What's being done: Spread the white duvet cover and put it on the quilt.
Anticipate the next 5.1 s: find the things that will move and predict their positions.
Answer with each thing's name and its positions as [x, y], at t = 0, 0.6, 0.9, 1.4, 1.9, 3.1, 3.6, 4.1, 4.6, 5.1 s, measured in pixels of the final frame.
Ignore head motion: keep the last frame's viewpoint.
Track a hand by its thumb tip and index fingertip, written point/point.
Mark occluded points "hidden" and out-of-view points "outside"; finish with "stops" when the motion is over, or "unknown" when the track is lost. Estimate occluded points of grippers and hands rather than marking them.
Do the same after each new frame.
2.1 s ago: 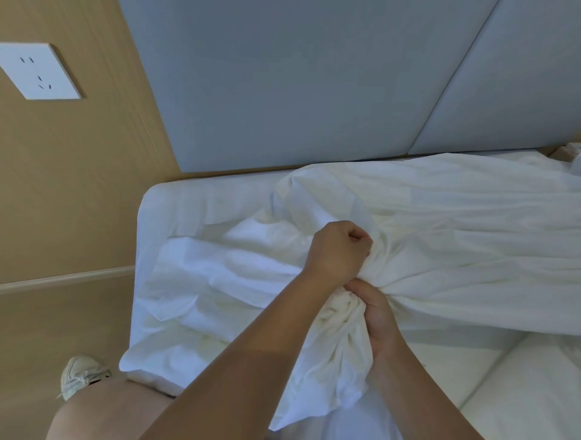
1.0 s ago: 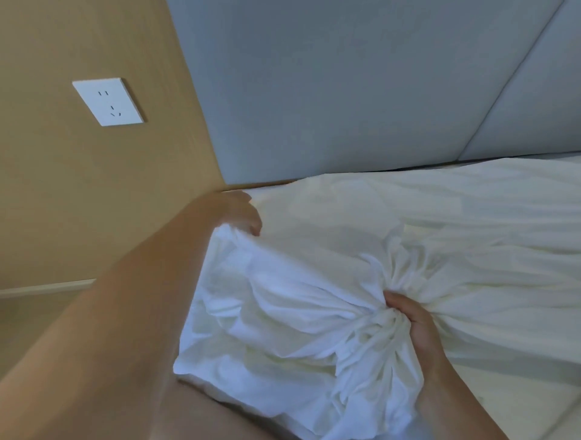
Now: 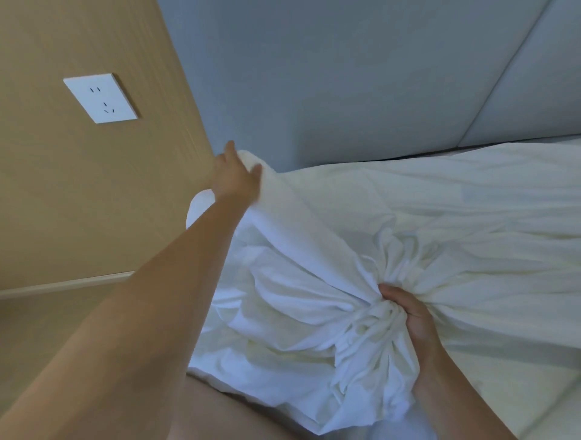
white duvet cover: [390, 263] [444, 273] [433, 268] [427, 267] [438, 267] [417, 272] [414, 279] [411, 285] [414, 274] [406, 275]
left hand: [255, 162]/[230, 144] [427, 267]/[416, 276] [375, 254]/[371, 241] [317, 267]/[290, 250] [390, 258]/[380, 229] [243, 225]/[238, 224] [273, 232]/[279, 225] [351, 263]/[334, 280] [389, 291]/[380, 313] [372, 296]/[379, 273]
right hand: [378, 297]/[344, 285] [401, 315]/[367, 296] [406, 306]/[361, 285] [411, 310]/[366, 288] [418, 327]/[368, 299] [402, 303]/[364, 282] [415, 340]/[373, 311] [414, 340]/[357, 313] [415, 313]/[368, 296] [386, 313]/[358, 297]

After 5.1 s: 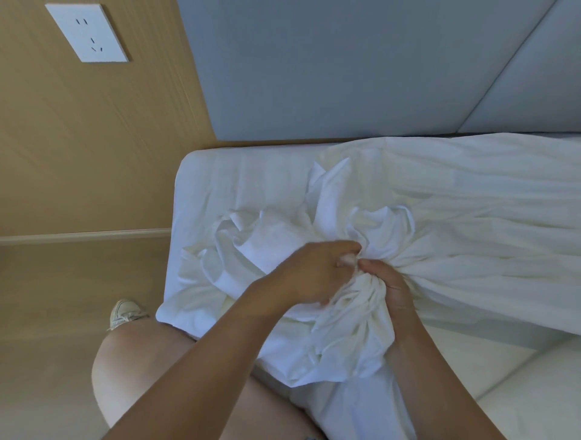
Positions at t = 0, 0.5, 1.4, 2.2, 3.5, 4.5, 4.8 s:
white duvet cover: [386, 240] [386, 239] [391, 239] [405, 236] [399, 234] stops
left hand: [351, 259]/[361, 239] [302, 218]/[289, 225] [333, 234]/[318, 239] [353, 191]/[346, 217] [342, 231]/[343, 240] [345, 238]/[341, 248] [327, 218]/[323, 231]
right hand: [361, 271]/[337, 258] [377, 287]/[336, 270] [360, 263]/[327, 265] [376, 288]/[337, 272] [368, 268]/[329, 255] [373, 271]/[331, 256] [374, 269]/[337, 249]

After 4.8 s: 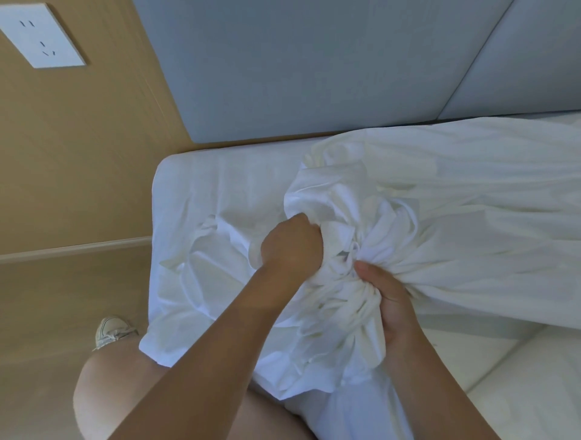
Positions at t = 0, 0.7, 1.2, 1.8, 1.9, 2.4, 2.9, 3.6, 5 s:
white duvet cover: [381, 236] [374, 243] [378, 244] [336, 234] [326, 226] [345, 193] [390, 193] [413, 205] [365, 136]
white quilt: [536, 386] [536, 386] [536, 386] [516, 430] [519, 410] [477, 427] [442, 426] outside [430, 337]
left hand: [309, 220]/[306, 233] [307, 248]/[320, 247] [304, 253]/[307, 267] [332, 272]/[311, 283] [290, 268]/[291, 275] [298, 246]/[294, 246] [328, 218]/[329, 219] [386, 282]/[378, 270] [297, 177]/[311, 175]
right hand: [356, 276]/[320, 253] [359, 306]/[326, 277] [364, 256]/[323, 254] [320, 274]/[314, 269] [306, 256]/[300, 264] [297, 237]/[297, 248] [333, 220]/[334, 223] [342, 235]/[356, 237] [288, 153]/[322, 162]

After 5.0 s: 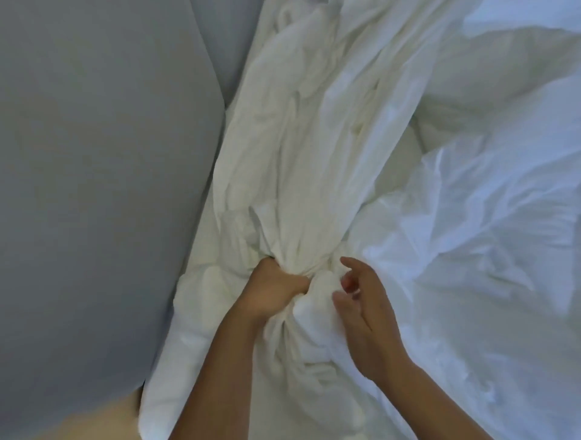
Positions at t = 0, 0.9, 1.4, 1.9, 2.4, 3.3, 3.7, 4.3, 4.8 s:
white duvet cover: [300, 200] [303, 207] [315, 211] [307, 218] [305, 223] [307, 232] [314, 217] [331, 260] [341, 264]
white quilt: [490, 236] [495, 260] [506, 262] [498, 263] [490, 265] [495, 273] [517, 280] [552, 308] [554, 310]
left hand: [322, 282]/[314, 266] [325, 286]/[320, 280] [326, 240]/[347, 263] [321, 262]/[321, 251] [328, 260]/[297, 250] [314, 263]/[309, 268] [322, 238]/[322, 255] [284, 362]/[278, 371] [311, 309]/[307, 304]
right hand: [329, 290]/[329, 255] [320, 292]/[321, 296] [335, 286]/[321, 270] [342, 293]/[325, 280] [332, 279]/[319, 268] [339, 277]/[337, 276] [345, 271]/[339, 264] [398, 362]/[396, 340] [383, 348]/[389, 323]

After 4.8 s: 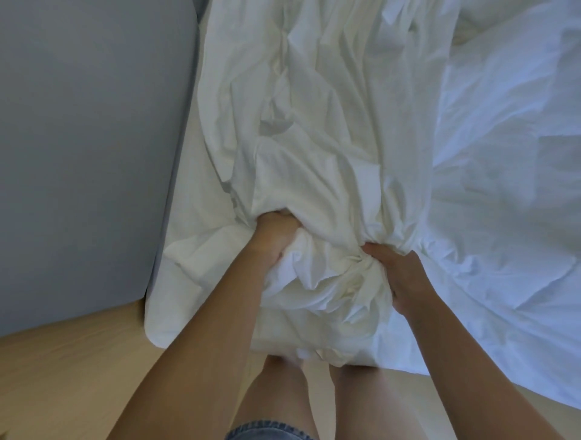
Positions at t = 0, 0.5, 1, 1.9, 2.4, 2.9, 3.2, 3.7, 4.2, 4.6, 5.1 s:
white duvet cover: [322, 177] [306, 179] [297, 189] [319, 166] [429, 40] [410, 39] [439, 39] [457, 59] [466, 7] [440, 32] [466, 62]
white quilt: [508, 204] [500, 200] [473, 204] outside stops
left hand: [294, 220]/[290, 219] [250, 256]/[237, 250] [283, 242]/[236, 215] [325, 117]/[283, 114] [518, 38]/[514, 39] [449, 38]/[392, 80] [439, 11]/[442, 33] outside/[463, 40] outside/[541, 2] [446, 60]/[440, 72] [512, 6]/[475, 29]
right hand: [357, 246]/[365, 229] [363, 226]/[382, 217] [328, 254]/[340, 239] [386, 101]/[351, 120] [558, 31]/[494, 44] [483, 32]/[455, 34] [487, 21]/[449, 35] [530, 26]/[496, 21] [517, 31]/[506, 30] [479, 72]/[499, 66] [497, 58]/[529, 50]

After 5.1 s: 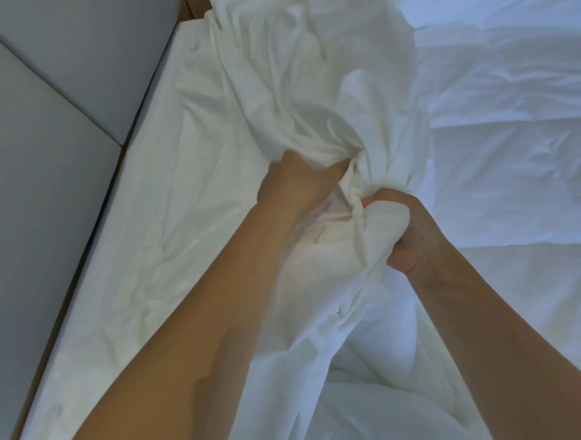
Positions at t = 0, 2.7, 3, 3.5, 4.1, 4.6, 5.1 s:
white duvet cover: [318, 209] [202, 230] [237, 245] [226, 260] [270, 304] [268, 329] [251, 355]
left hand: [352, 151]/[328, 168] [137, 239]/[131, 256] [141, 248]/[129, 265] [291, 274]/[282, 280] [342, 345]/[340, 353] [345, 399]/[348, 394] [248, 431]/[227, 407]
right hand: [357, 200]/[370, 205] [240, 214]/[233, 218] unknown

